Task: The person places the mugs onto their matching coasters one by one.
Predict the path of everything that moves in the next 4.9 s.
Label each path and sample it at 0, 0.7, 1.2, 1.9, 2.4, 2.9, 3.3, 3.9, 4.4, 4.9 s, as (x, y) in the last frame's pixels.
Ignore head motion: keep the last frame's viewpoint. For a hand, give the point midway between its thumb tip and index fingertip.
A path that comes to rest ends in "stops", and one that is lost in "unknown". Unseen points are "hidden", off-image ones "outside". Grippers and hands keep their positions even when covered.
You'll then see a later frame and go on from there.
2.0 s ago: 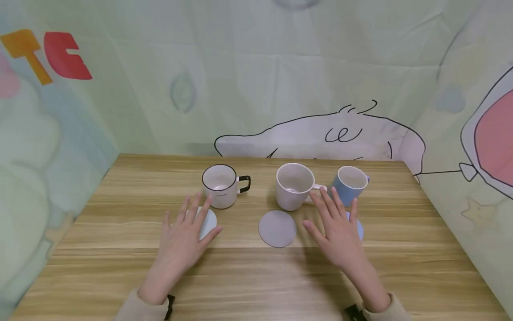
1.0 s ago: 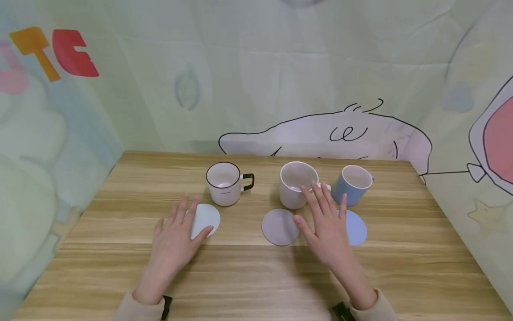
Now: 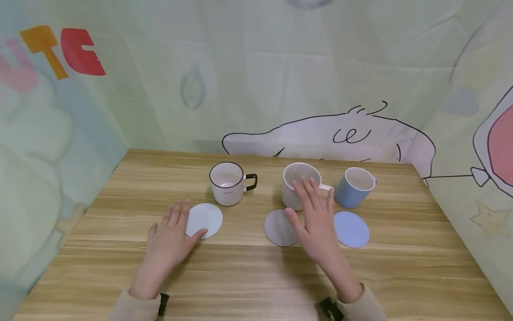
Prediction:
left hand: (190, 214) (191, 217) (189, 221) (189, 222) stops
right hand: (278, 195) (268, 191) (259, 188) (244, 189) unknown

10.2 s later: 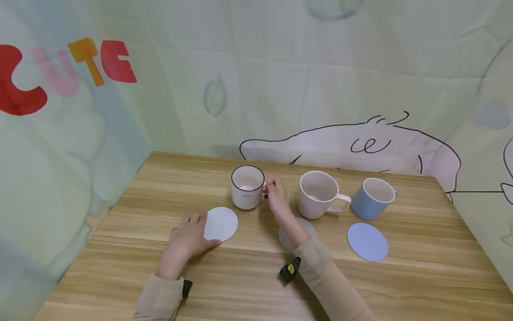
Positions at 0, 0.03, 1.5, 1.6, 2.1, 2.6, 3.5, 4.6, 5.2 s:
white mug with black rim and handle: (248, 187) (248, 187) (241, 194) (240, 195) (236, 199) (232, 202) (225, 208) (220, 211) (217, 212)
right hand: (258, 183) (258, 183) (253, 187) (252, 188) (248, 190) (244, 195) (237, 200) (233, 204) (229, 203)

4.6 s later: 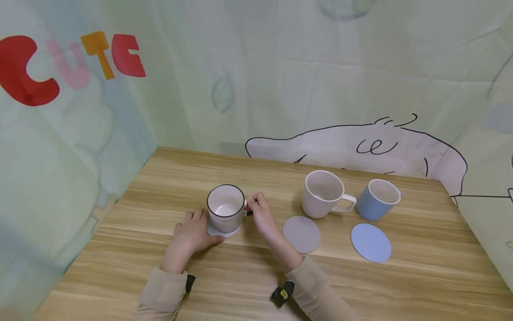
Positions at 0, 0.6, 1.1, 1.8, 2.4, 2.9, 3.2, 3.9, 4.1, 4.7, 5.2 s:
left hand: (208, 223) (206, 223) (205, 224) (204, 224) (203, 220) (202, 215) (201, 214) (200, 210) (201, 212) (210, 210) (231, 215)
right hand: (239, 200) (235, 200) (234, 201) (233, 201) (236, 197) (239, 200) (242, 202) (252, 208) (257, 207) (272, 204) (284, 203)

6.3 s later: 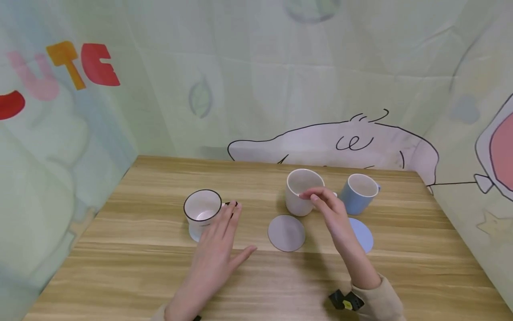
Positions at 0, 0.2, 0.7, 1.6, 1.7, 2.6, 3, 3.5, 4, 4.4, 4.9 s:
left hand: (239, 225) (240, 224) (248, 222) (256, 223) (256, 224) (260, 227) (264, 227) (267, 227) stops
right hand: (297, 194) (300, 193) (309, 190) (317, 188) (316, 188) (319, 189) (320, 188) (322, 189) stops

